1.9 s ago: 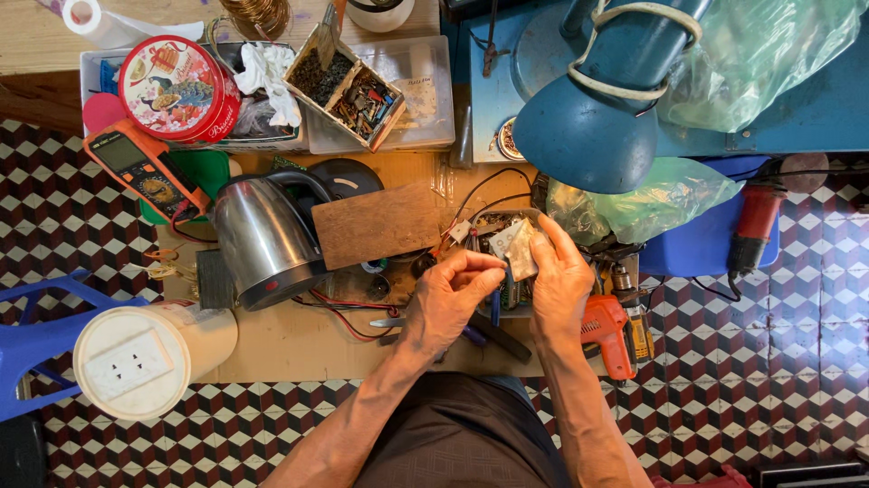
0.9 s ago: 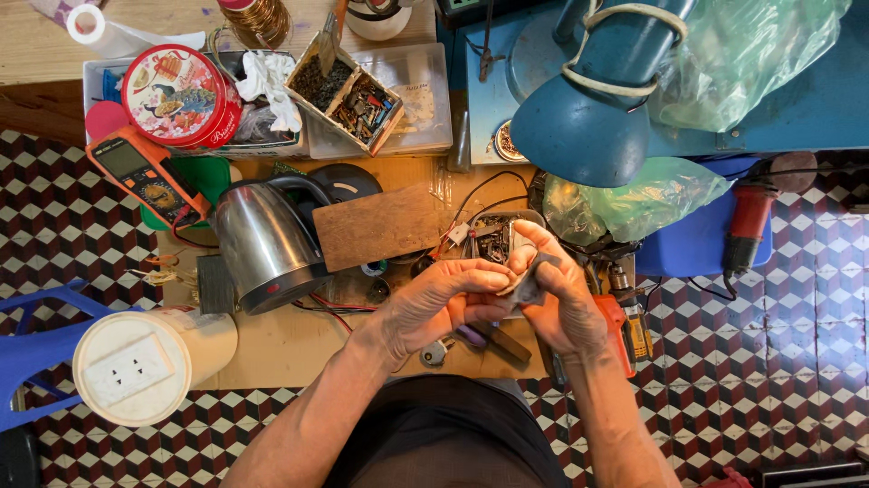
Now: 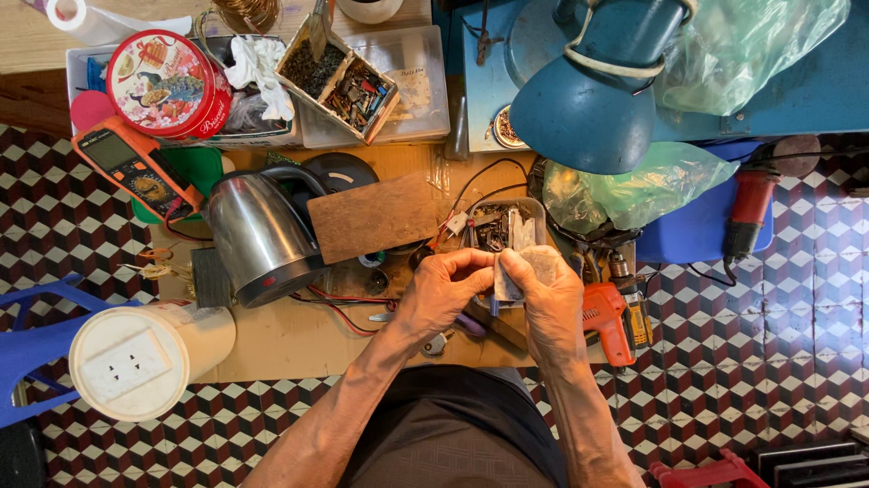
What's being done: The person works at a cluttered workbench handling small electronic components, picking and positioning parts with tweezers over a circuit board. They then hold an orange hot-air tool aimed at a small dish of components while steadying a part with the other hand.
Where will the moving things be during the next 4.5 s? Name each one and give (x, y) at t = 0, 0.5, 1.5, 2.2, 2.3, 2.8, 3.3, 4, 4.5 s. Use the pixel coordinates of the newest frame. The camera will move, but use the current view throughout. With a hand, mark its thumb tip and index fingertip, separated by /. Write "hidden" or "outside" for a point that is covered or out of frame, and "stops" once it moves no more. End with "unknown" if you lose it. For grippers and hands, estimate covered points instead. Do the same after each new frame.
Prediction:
worn sandpaper piece: (524, 271) (529, 267) (543, 257) (530, 266) (533, 259) (532, 266) (539, 269) (529, 259) (500, 221)
tiny metal component: (497, 258) (501, 257) (513, 258) (502, 255) (506, 263) (504, 255) (503, 260) (498, 275) (469, 245)
left hand: (494, 271)/(503, 267) (500, 268)/(507, 262) (502, 268)/(507, 261) (497, 266)/(499, 260) (501, 271)/(504, 266) (500, 264)/(503, 259) (494, 265)/(497, 260) (491, 275)/(495, 273) (459, 258)/(465, 241)
right hand: (512, 256)/(515, 257) (519, 252)/(520, 253) (533, 239)/(535, 243) (517, 248)/(520, 248) (518, 242)/(520, 247) (519, 242)/(519, 252) (528, 251)/(526, 258) (509, 243)/(511, 251) (517, 263)/(531, 248)

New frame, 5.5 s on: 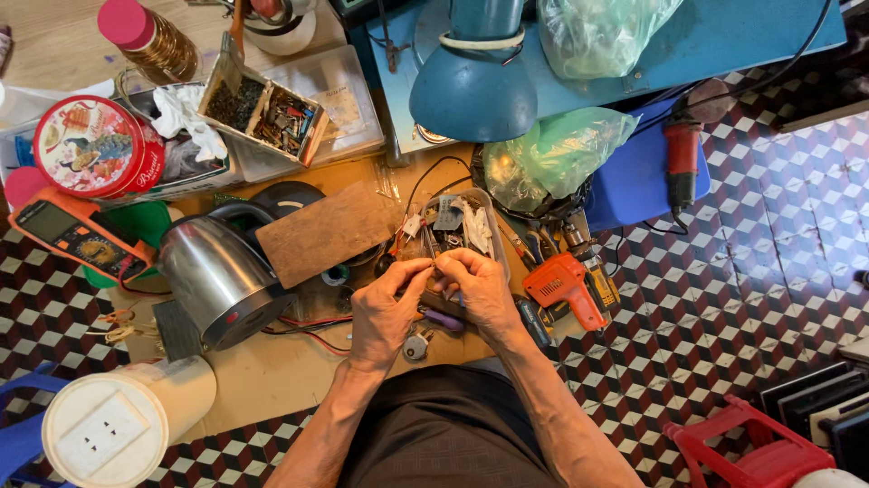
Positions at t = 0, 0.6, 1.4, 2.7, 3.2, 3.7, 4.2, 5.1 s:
tiny metal component: (434, 262) (437, 244) (409, 222) (393, 188) (387, 197) (356, 213) (340, 224) (341, 223)
orange soldering gun: (559, 283) (561, 279) (548, 271) (517, 205) (498, 179) stops
left hand: (427, 275)/(426, 261) (423, 259)/(420, 245) (405, 240)/(398, 225) (389, 202)/(381, 189) (380, 209)/(374, 197) (348, 222)/(346, 212) (336, 232)/(335, 224) (336, 232)/(337, 226)
right hand: (443, 260)/(434, 266) (569, 302)/(598, 275) (562, 297)/(584, 271) (471, 221)/(473, 209) (462, 195)/(473, 201) (477, 212)/(491, 179) (470, 202)/(491, 174) (461, 201)/(467, 200)

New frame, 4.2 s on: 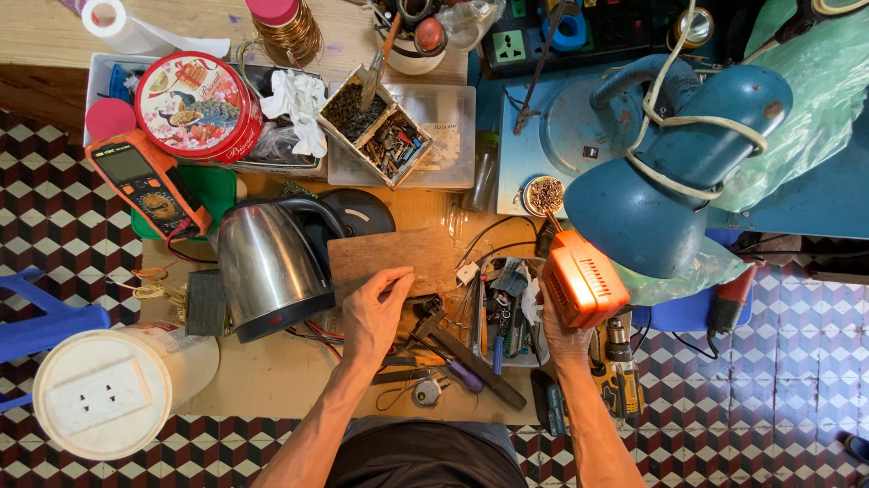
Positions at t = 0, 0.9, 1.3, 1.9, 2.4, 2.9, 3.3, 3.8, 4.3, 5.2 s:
right hand: (541, 287)/(571, 267) (538, 288)/(542, 287) (541, 284)/(540, 294) (547, 286)/(547, 289) (551, 285)/(551, 285) (544, 288)/(543, 289) (542, 285)/(542, 288) (541, 281)/(541, 286) (544, 279)/(546, 276) (543, 279)/(543, 285)

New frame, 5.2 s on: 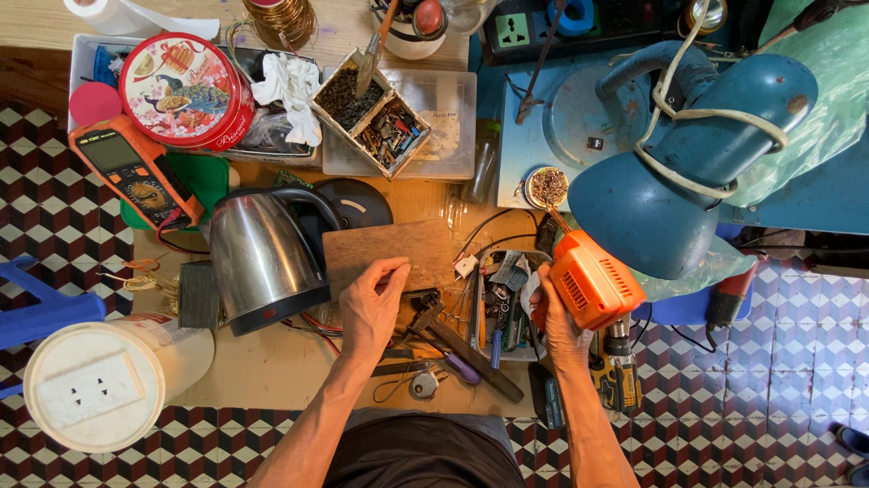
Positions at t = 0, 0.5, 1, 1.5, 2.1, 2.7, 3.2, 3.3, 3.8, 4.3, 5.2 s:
tiny metal component: (411, 262) (436, 263) (518, 201) (529, 197) stops
orange soldering gun: (595, 279) (575, 283) (573, 286) (581, 291) (588, 294) (590, 297) (586, 296) (585, 294) (581, 294) stops
left hand: (405, 271)/(404, 264) (425, 268)/(424, 258) (512, 208)/(512, 198) (519, 205)/(520, 192) (523, 204)/(525, 191) (524, 204)/(525, 192) (526, 206)/(527, 194) (526, 207)/(527, 195) (526, 203)/(525, 188) (524, 205)/(522, 198) (522, 207)/(520, 201)
right hand: (543, 273)/(543, 279) (541, 293)/(563, 280) (541, 300)/(542, 280) (535, 290)/(538, 290) (540, 284)/(541, 287) (539, 282)/(538, 289) (535, 285)/(534, 292) stops

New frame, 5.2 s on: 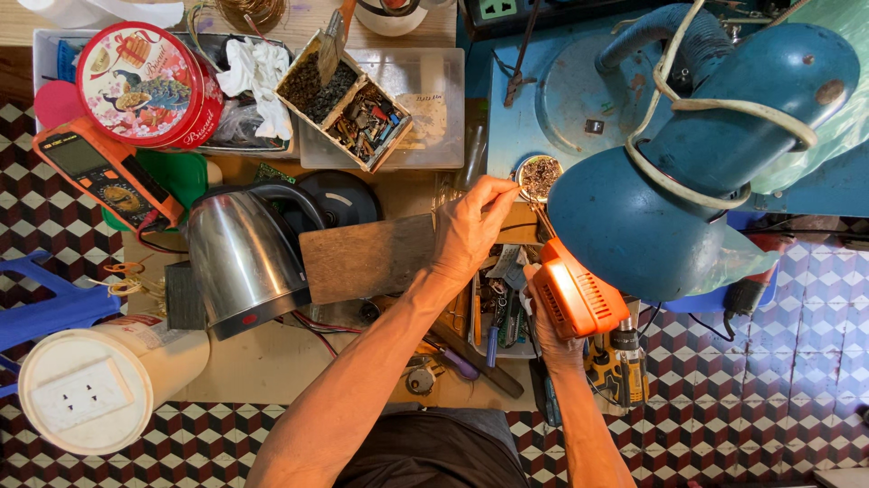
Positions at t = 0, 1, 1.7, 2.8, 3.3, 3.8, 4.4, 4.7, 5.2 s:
right hand: (528, 284)/(531, 286) (529, 283)/(533, 282) (528, 283)/(532, 283) (528, 283)/(531, 285) (526, 283)/(533, 280) (527, 285)/(533, 283) (531, 282)/(533, 282) (533, 281)/(536, 279) (536, 277)/(543, 267)

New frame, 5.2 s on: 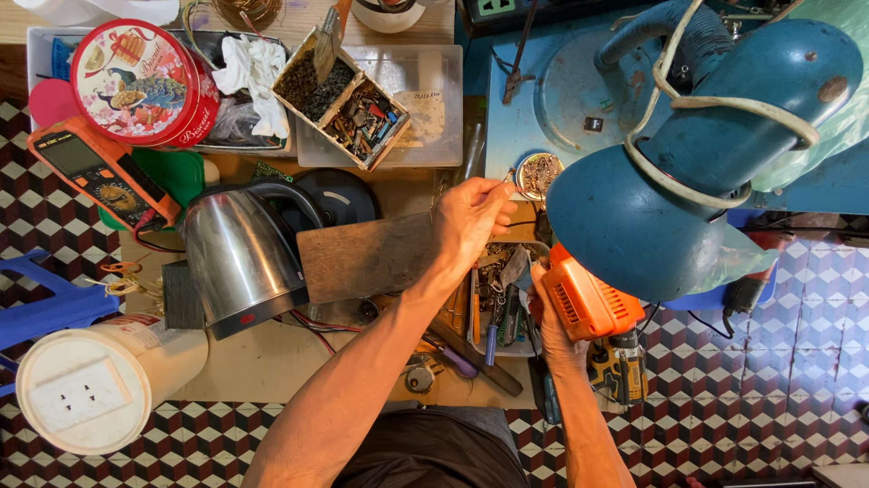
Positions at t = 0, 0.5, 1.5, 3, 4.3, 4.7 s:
tiny metal component: (515, 187) (521, 193) (522, 193) (521, 194) (525, 205) (522, 194)
orange soldering gun: (589, 294) (589, 293) (587, 293) (588, 295) (604, 326) (595, 305)
left hand: (507, 189)/(506, 188) (505, 189)/(510, 190) (513, 200)/(512, 189) (510, 203)/(513, 192) (510, 216)/(512, 203) (509, 203)/(509, 193)
right hand: (535, 276)/(542, 266) (532, 272)/(537, 265) (531, 272)/(537, 264) (532, 274)/(536, 266) (545, 305)/(549, 287) (537, 277)/(542, 265)

